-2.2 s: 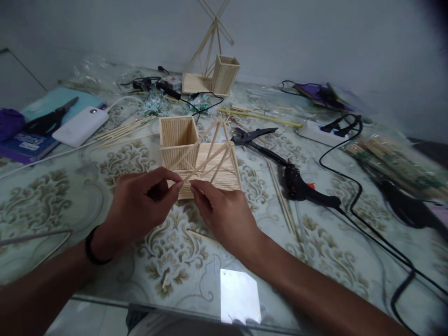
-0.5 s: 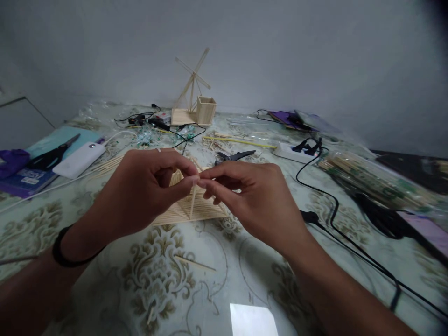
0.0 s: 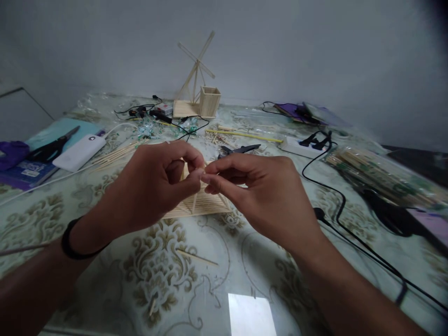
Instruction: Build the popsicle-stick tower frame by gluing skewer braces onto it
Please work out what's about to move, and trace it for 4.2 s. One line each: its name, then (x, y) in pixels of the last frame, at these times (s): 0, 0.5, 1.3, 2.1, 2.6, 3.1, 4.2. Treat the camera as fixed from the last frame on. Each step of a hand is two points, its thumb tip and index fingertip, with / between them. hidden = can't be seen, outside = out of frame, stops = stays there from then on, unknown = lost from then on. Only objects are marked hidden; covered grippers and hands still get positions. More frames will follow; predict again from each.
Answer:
left hand: (202, 172)/(198, 180) (203, 172)/(199, 177) (195, 171)/(193, 176) (189, 173)/(189, 180) (195, 170)/(196, 174) stops
right hand: (201, 175)/(199, 179) (202, 174)/(200, 179) (197, 171)/(192, 173) (200, 172)/(193, 178) (204, 174)/(199, 175) (206, 174)/(200, 179) (283, 186)/(275, 188)

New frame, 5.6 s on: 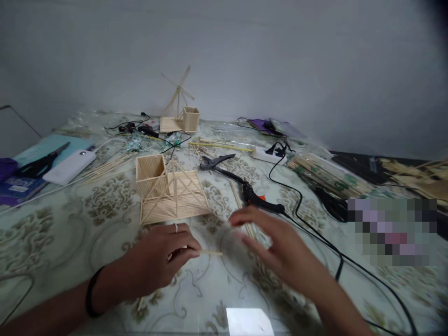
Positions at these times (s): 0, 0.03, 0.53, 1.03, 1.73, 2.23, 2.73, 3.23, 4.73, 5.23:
black hot glue gun: (256, 201) (256, 201) (275, 193) (280, 206) (251, 231) (251, 231) (251, 233) (248, 233) (206, 228) (203, 229)
short bamboo skewer brace: (204, 253) (200, 247) (189, 240) (195, 245) (189, 235) (189, 235) (190, 237) (190, 238) (173, 210) (174, 211)
left hand: (195, 247)/(197, 257) (194, 245)/(196, 255) (190, 242)/(192, 248) (192, 247)/(189, 251) (190, 235)/(193, 240) (190, 236)/(194, 241) (188, 237)/(192, 241) (189, 238)/(191, 241) (168, 211)/(169, 214) (171, 211)/(174, 211)
right hand: (237, 224)/(233, 222) (244, 215)/(237, 212) (271, 203)/(271, 197) (257, 208)/(253, 214) (233, 243)/(231, 224) (233, 247)/(230, 224) (234, 249)/(230, 224) (232, 249)/(227, 226) (200, 230)/(209, 238) (202, 233)/(209, 239)

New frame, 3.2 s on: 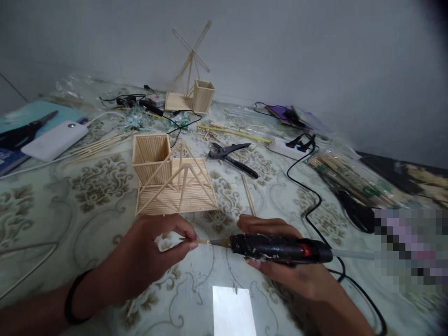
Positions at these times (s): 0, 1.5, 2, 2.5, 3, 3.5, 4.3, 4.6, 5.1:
black hot glue gun: (276, 248) (214, 231) (210, 231) (211, 230) (212, 230) (248, 242) (285, 219) stops
short bamboo skewer brace: (194, 242) (176, 208) (177, 207) (178, 207) (178, 209) (184, 212) (187, 224) (181, 216) (168, 198)
left hand: (193, 240)/(194, 244) (169, 208)/(170, 212) (173, 207)/(176, 207) (174, 207)/(176, 206) (176, 209)/(178, 210) (180, 216)/(182, 216) (184, 222)/(187, 230) (173, 213)/(176, 218) (159, 188)/(164, 187)
right hand: (245, 261)/(245, 234) (205, 229)/(215, 240) (206, 232)/(216, 241) (207, 232)/(216, 241) (207, 231)/(214, 242) (232, 244)/(245, 250) (188, 239)/(185, 236) (184, 220)/(184, 224) (186, 209)/(186, 215)

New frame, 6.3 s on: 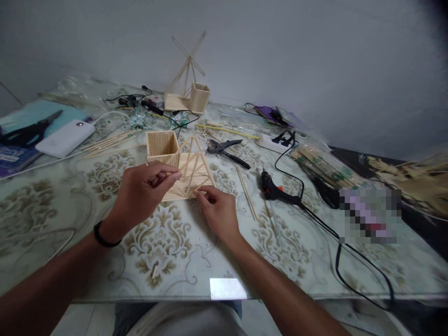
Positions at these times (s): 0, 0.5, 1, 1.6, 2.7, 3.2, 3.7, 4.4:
left hand: (178, 174)/(177, 175) (178, 174)/(177, 177) (180, 183)/(177, 175) (174, 185)/(169, 183) (175, 188)/(171, 187) (172, 189)/(161, 200) (172, 188)/(162, 198) (171, 189)/(157, 200)
right hand: (194, 191)/(191, 193) (194, 191)/(192, 193) (221, 183)/(224, 176) (204, 187)/(204, 182) (201, 185)/(203, 184) (200, 187)/(204, 185) stops

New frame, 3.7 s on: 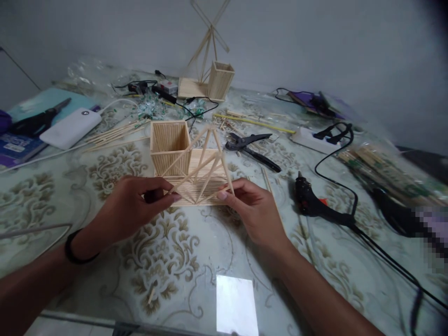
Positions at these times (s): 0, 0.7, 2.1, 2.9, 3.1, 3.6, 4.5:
left hand: (177, 194)/(165, 205) (176, 194)/(158, 207) (174, 166)/(172, 162) (171, 166)/(169, 166) (172, 165)/(170, 165) (172, 165)/(171, 163) (171, 166)/(172, 167)
right hand: (213, 195)/(220, 194) (212, 197)/(218, 193) (222, 168)/(218, 159) (216, 164)/(218, 167) (216, 163)/(217, 168) (217, 163)/(219, 168) (217, 165)/(216, 162)

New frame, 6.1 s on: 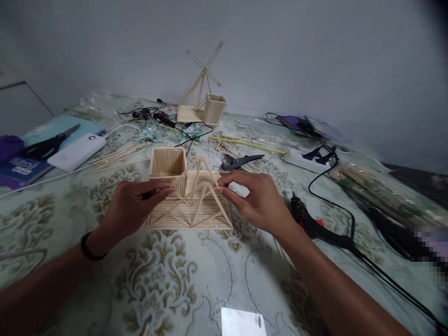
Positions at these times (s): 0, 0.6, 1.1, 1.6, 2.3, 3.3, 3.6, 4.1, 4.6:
left hand: (172, 190)/(171, 188) (164, 194)/(164, 198) (176, 217)/(175, 212) (176, 219)/(172, 214) (143, 199)/(140, 214) unknown
right hand: (215, 187)/(217, 192) (223, 187)/(223, 189) (254, 195)/(249, 202) (218, 220)/(218, 213) (238, 232)/(224, 233) (223, 249)/(218, 254) (216, 248)/(201, 237) (210, 299)/(186, 285) (223, 268)/(204, 266)

